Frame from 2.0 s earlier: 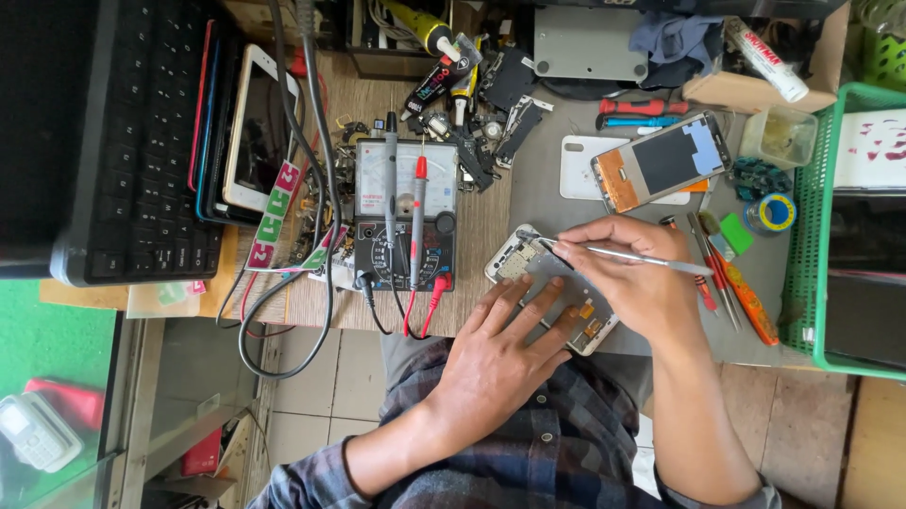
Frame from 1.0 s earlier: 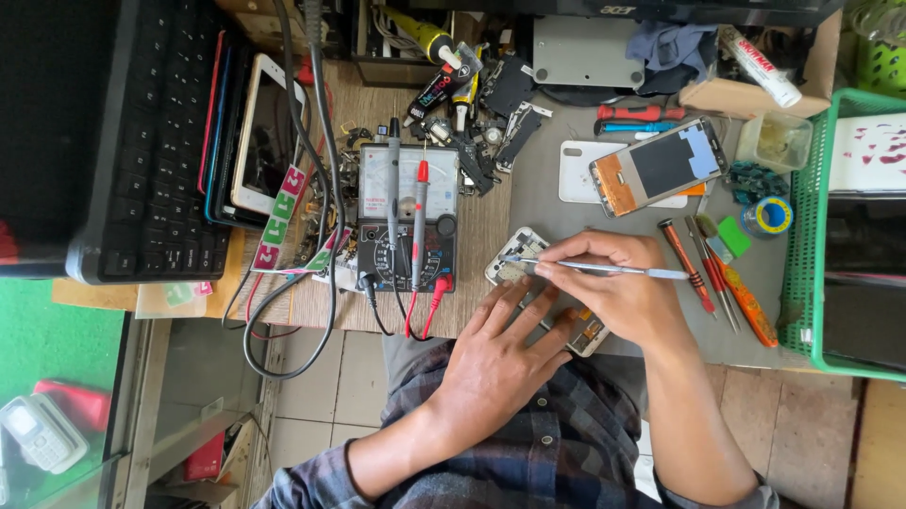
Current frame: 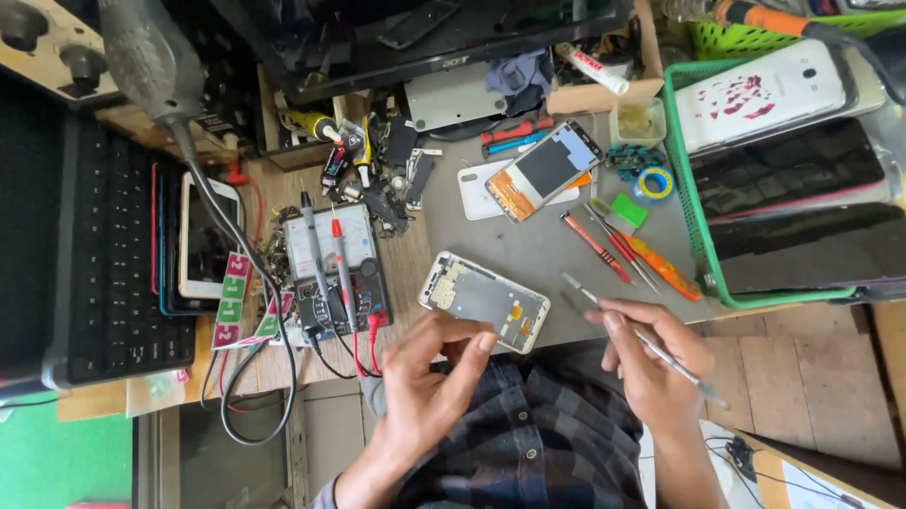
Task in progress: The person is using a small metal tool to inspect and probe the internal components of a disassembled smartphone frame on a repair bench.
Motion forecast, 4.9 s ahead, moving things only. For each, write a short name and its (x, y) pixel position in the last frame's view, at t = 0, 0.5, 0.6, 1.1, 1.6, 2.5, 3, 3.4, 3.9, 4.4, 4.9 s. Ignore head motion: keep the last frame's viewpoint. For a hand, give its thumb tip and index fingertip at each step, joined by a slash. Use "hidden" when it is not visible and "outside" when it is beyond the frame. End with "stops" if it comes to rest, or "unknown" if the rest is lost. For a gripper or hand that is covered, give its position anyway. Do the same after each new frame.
white smartphone frame: (484, 303) (526, 292) (520, 291) (529, 290) (558, 263) (551, 262) (515, 279) (524, 284) (511, 278) (450, 270) (430, 260)
thin metal pry tool: (644, 339) (594, 323) (576, 318) (599, 322) (629, 315) (630, 336) (639, 331) (590, 283) (590, 283) (590, 283) (611, 286)
red-grip metal tweezers: (621, 247) (621, 247) (621, 247) (621, 247) (621, 247) (621, 247) (621, 247) (621, 247) (668, 259) (661, 250) (663, 257)
right hand: (603, 317)/(594, 304) (532, 347)/(568, 309) (518, 351)/(558, 308) (537, 341)/(565, 312) (590, 301)/(595, 287) (583, 308)/(591, 298) (630, 303)/(607, 279) (642, 289)/(592, 259) (666, 282)/(666, 274) (648, 281)/(654, 272) (640, 306)/(628, 273)

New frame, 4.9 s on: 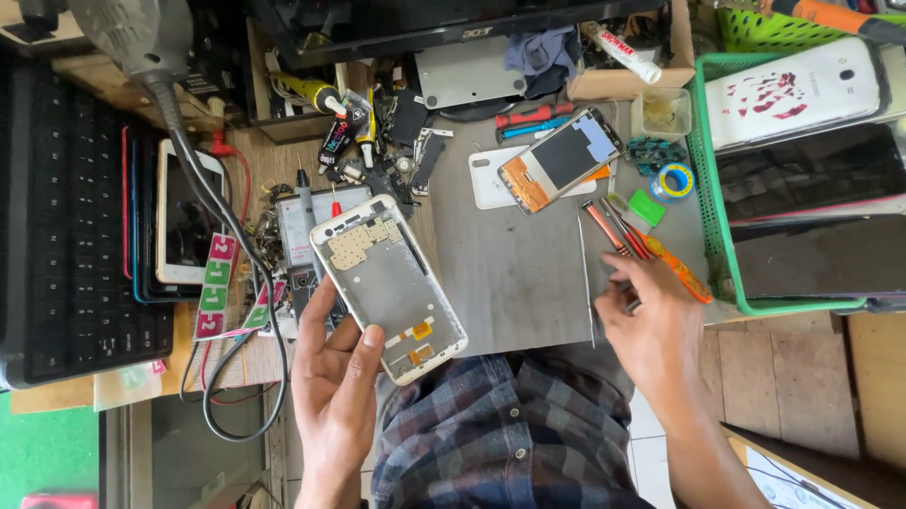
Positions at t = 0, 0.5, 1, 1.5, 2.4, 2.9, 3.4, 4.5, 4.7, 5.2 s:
white smartphone frame: (389, 290) (391, 289) (375, 296) (316, 307) (318, 303) (317, 316) (328, 303) (329, 302) (327, 302) (322, 301)
thin metal pry tool: (586, 279) (581, 275) (581, 275) (581, 275) (581, 275) (581, 275) (581, 275) (624, 275) (618, 268) (618, 268)
left hand: (371, 339)/(333, 279) (372, 338)/(334, 278) (354, 347)/(314, 286) (301, 361)/(255, 301) (301, 360)/(258, 295) (298, 376)/(249, 309) (310, 362)/(262, 296) (311, 355)/(268, 294) (308, 355)/(265, 296) (303, 356)/(262, 294)
right hand: (618, 294)/(601, 263) (681, 290)/(644, 236) (458, 306)/(521, 234) (463, 289)/(482, 219) (435, 338)/(430, 262) (431, 338)/(459, 254) (458, 363)/(510, 281) (528, 293)/(574, 234) (488, 301)/(544, 236) (461, 321)/(499, 247)

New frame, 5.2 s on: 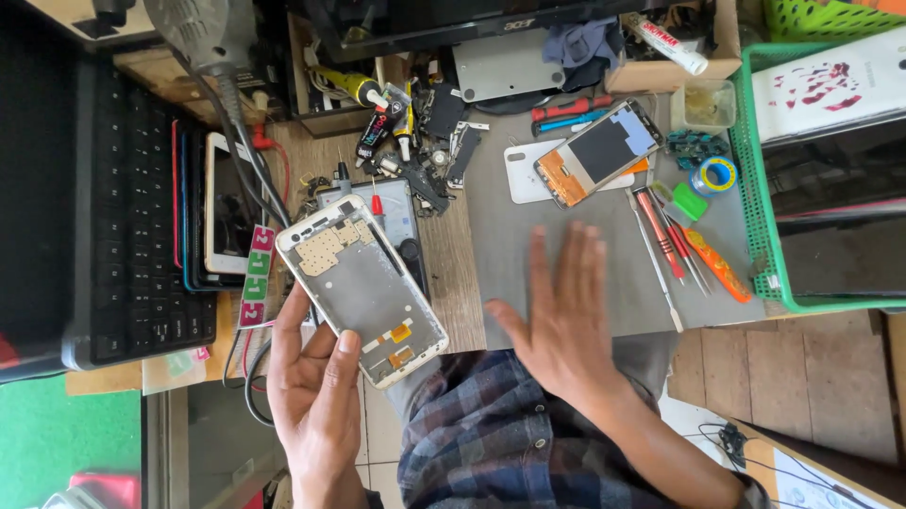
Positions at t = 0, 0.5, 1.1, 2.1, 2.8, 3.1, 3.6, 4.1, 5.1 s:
white smartphone frame: (361, 290) (363, 291) (351, 286) (535, 286) (530, 281) (528, 282) (528, 272) (529, 273) (515, 275)
red-grip metal tweezers: (678, 243) (678, 243) (678, 243) (678, 243) (677, 247) (713, 257) (658, 335) (645, 338) (641, 350)
left hand: (345, 342)/(304, 282) (347, 343)/(305, 282) (336, 342)/(287, 280) (529, 319)/(486, 257) (545, 351)/(535, 305) (547, 351)/(545, 312) (557, 340)/(552, 307) (552, 303)/(500, 211) (527, 301)/(470, 258)
right hand: (495, 311)/(534, 238) (481, 372)/(475, 277) (455, 378)/(485, 275) (711, 281)/(703, 254) (693, 271)/(688, 251) (718, 299)/(723, 275) (621, 342)/(628, 331) (606, 343)/(618, 327) (593, 336)/(612, 327)

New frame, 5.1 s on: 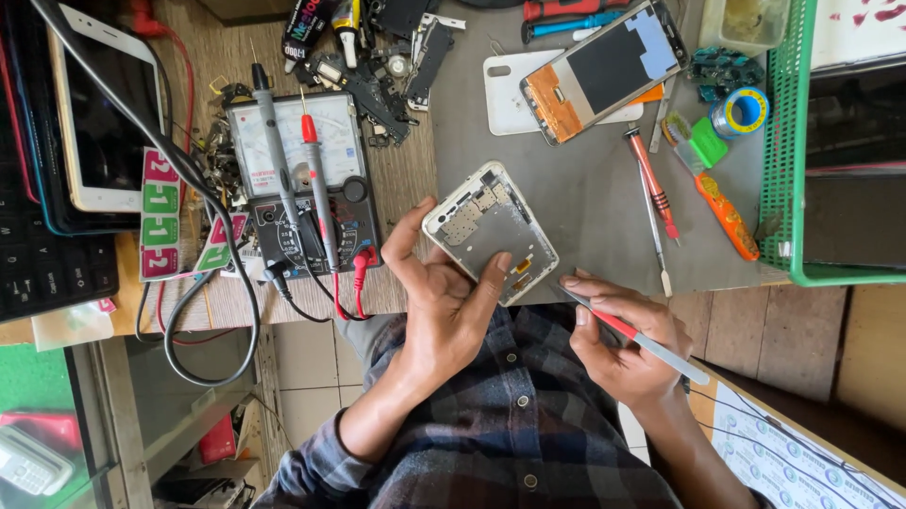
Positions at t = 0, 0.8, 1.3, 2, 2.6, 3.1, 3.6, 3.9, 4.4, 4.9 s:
white smartphone frame: (490, 233) (485, 233) (484, 234) (483, 234) (475, 224) (474, 224) (494, 221) (498, 229) (502, 235) (513, 236)
red-grip metal tweezers: (631, 332) (619, 303) (620, 306) (649, 299) (642, 301) (640, 290) (674, 270) (659, 363) (628, 344) (632, 343)
left hand: (503, 265)/(435, 210) (496, 260)/(428, 210) (496, 260)/(427, 211) (497, 263)/(427, 213) (489, 250)/(421, 198) (489, 250)/(428, 210) (516, 264)/(476, 202) (421, 220)/(479, 156) (430, 206)/(497, 165) (437, 202)/(498, 160)
right hand: (576, 306)/(600, 299) (573, 289)/(588, 281) (572, 291)/(587, 284) (591, 282)/(609, 276) (591, 287)/(604, 280) (588, 271)/(584, 263) (620, 268)/(643, 256) (600, 333)/(621, 326) (577, 318)/(591, 309) (579, 316)/(584, 309)

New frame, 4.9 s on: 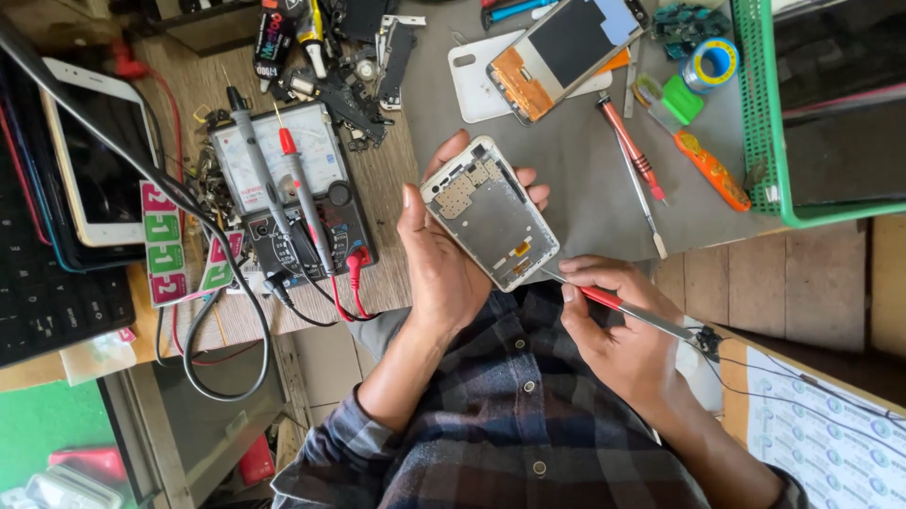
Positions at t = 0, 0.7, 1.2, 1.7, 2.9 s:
red-grip metal tweezers: (620, 304) (603, 321) (589, 329) (576, 336) (590, 325)
right hand: (569, 286)/(573, 278) (563, 294)/(567, 283) (550, 301)/(555, 292) (537, 309)/(545, 297) (544, 300)/(554, 292)

